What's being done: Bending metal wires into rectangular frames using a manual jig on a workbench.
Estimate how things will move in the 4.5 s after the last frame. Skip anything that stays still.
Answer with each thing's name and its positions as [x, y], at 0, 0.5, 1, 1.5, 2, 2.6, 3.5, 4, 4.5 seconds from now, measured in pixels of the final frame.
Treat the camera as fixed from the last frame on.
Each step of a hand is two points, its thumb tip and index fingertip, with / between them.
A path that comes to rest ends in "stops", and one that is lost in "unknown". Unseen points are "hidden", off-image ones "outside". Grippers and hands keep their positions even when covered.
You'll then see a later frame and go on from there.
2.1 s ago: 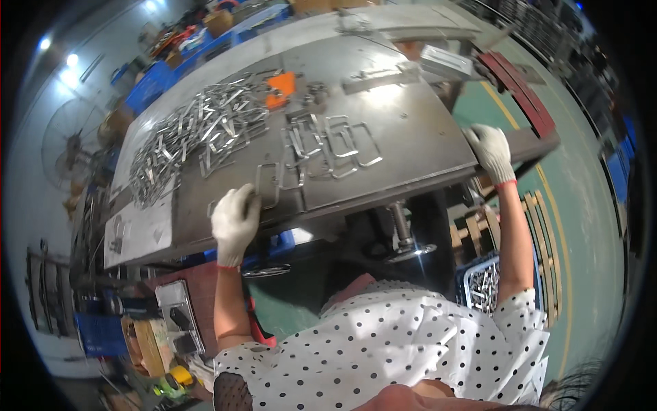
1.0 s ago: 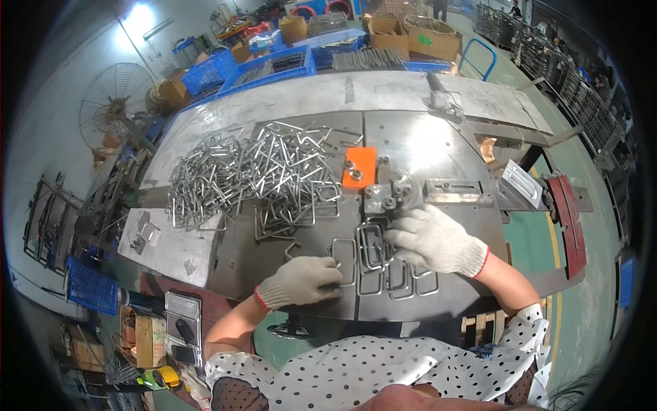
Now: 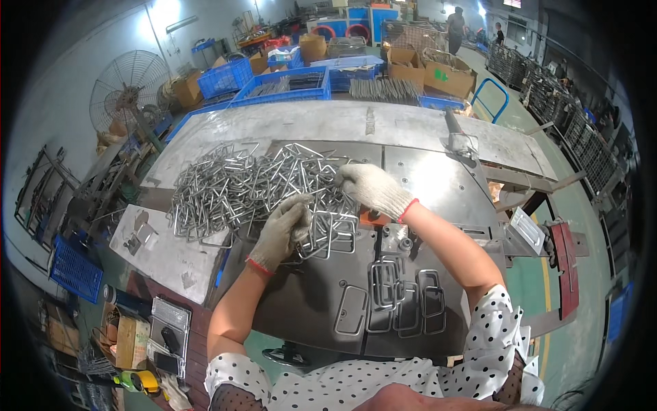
bent steel wire frame: [331, 177] [346, 174] [399, 187] [388, 200] [387, 204] [389, 205] [401, 222] stops
left hand: [300, 203]/[310, 198] [296, 203]/[307, 198] [290, 198]/[301, 197] [382, 161]/[389, 160] [377, 164]/[388, 164] [396, 174]/[404, 175] [414, 193]/[418, 191] stops
right hand: [347, 185]/[342, 183] [360, 173]/[357, 172] [403, 190]/[407, 182] [406, 189]/[404, 179] [403, 197]/[403, 187] [422, 205]/[411, 196] stops

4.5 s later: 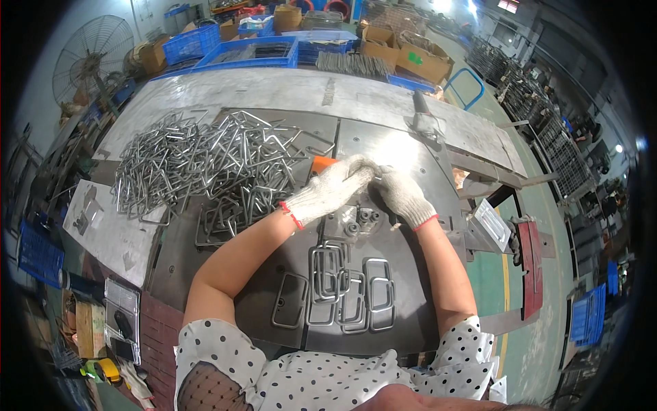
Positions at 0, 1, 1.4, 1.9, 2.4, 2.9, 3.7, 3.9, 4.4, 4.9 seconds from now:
bent steel wire frame: [351, 203] [353, 192] [353, 192] [353, 192] [353, 192] [354, 193] [367, 271] stops
bent steel wire frame: [315, 144] [315, 144] [326, 145] [336, 139] [303, 163] [306, 172] [345, 169] [358, 177] [352, 185] [350, 187]
left hand: [370, 174]/[376, 172] [289, 134]/[297, 125] [326, 146]/[329, 142] [311, 115]/[314, 103] [301, 151]/[314, 132] [304, 155]/[316, 137] [324, 153]/[339, 136] [343, 150]/[353, 133] [341, 146]/[350, 136] [344, 149]/[352, 139]
right hand: [378, 187]/[369, 179] [382, 186]/[368, 178] [373, 183]/[363, 176] [369, 182]/[362, 175] [373, 179]/[368, 171] [331, 162]/[353, 170] [362, 165]/[366, 150] [361, 160]/[352, 160] [357, 172]/[361, 167] [364, 172]/[358, 158]

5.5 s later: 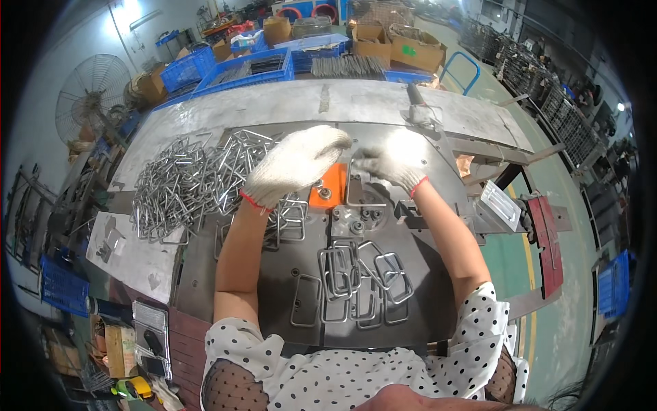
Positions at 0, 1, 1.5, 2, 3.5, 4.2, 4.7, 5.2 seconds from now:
bent steel wire frame: [356, 186] [343, 181] [359, 193] stops
bent steel wire frame: hidden hidden hidden hidden hidden [267, 236] [279, 258] [281, 273]
left hand: [338, 152]/[345, 140] [357, 155]/[361, 151] [369, 177]/[377, 173] [360, 180]/[366, 178] [278, 186]/[282, 177] [272, 211]/[280, 198] [263, 233]/[272, 229] [264, 264]/[267, 255]
right hand: [354, 164]/[353, 163] [369, 172]/[362, 166] [370, 179]/[360, 174] [370, 180]/[360, 175] [370, 179]/[360, 175] [372, 178]/[362, 173] [369, 180]/[360, 171] [362, 176]/[353, 165]

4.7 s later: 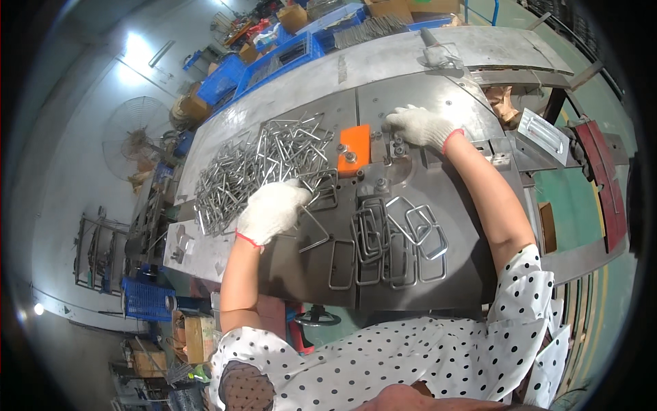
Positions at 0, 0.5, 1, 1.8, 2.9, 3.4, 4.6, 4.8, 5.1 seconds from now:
bent steel wire frame: [380, 151] [380, 151] [380, 151] [383, 148] [388, 172] [408, 221] stops
bent steel wire frame: [313, 226] [312, 239] [318, 204] [334, 178] [334, 180] [345, 177] [326, 177] [341, 157] [369, 150]
left hand: [294, 206]/[303, 201] [294, 233]/[295, 224] [304, 198]/[303, 181] [326, 184]/[327, 161] [323, 174]/[318, 157] [334, 175]/[327, 153] [312, 155]/[316, 146] [333, 125]/[340, 116] [363, 122]/[372, 116]
right hand: [398, 135]/[388, 128] [391, 133]/[380, 124] [393, 132]/[383, 124] [363, 132]/[381, 126] [366, 153]/[381, 151] [346, 182]/[327, 150] [401, 137]/[393, 133] stops

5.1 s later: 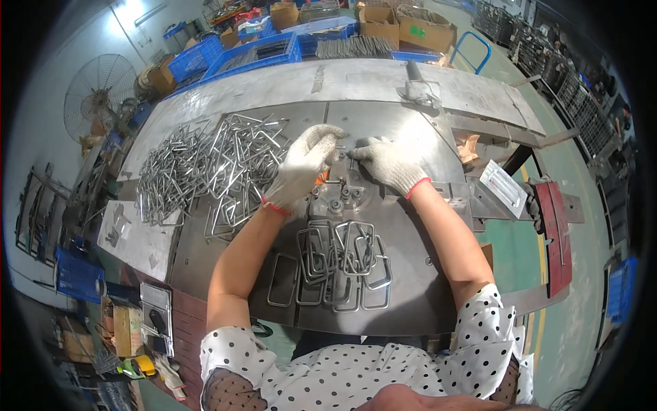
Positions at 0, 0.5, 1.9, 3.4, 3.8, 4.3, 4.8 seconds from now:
bent steel wire frame: [331, 170] [338, 173] [339, 173] [339, 173] [339, 173] [339, 173] [349, 167]
bent steel wire frame: hidden hidden hidden [230, 213] [255, 180] [260, 177] [266, 180]
left hand: [332, 141]/[342, 137] [339, 151]/[349, 152] [281, 211]/[278, 196] [225, 195]/[225, 189] [260, 156]/[261, 144] [256, 153]/[259, 139] [263, 152]/[265, 135]
right hand: [363, 161]/[352, 156] [362, 162]/[352, 156] [363, 163]/[353, 155] [362, 161]/[352, 154] [361, 161]/[352, 153] [355, 147]/[356, 142] [324, 145]/[349, 146]

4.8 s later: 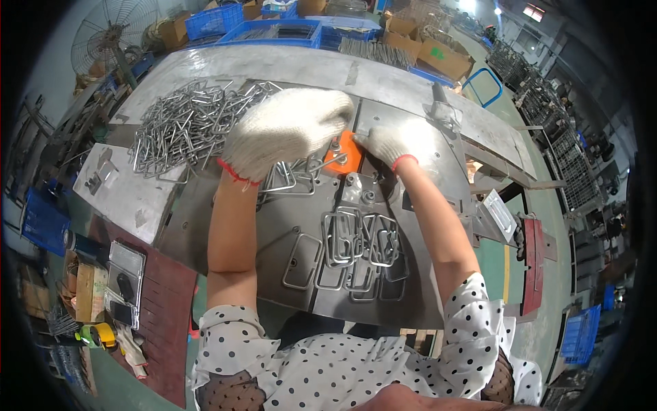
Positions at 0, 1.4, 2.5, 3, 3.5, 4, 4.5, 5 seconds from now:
bent steel wire frame: [372, 164] [377, 240] stops
bent steel wire frame: [328, 154] [378, 149] [372, 163] [374, 170] [373, 170] stops
left hand: [337, 125]/[340, 110] [381, 135]/[389, 124] [393, 134]/[396, 133] [393, 147]/[391, 144] [394, 151]/[395, 152] [395, 147]/[399, 146] [302, 145]/[304, 134] [282, 189]/[288, 177]
right hand: [353, 137]/[372, 145] [383, 149]/[383, 129] [395, 166]/[387, 152] stops

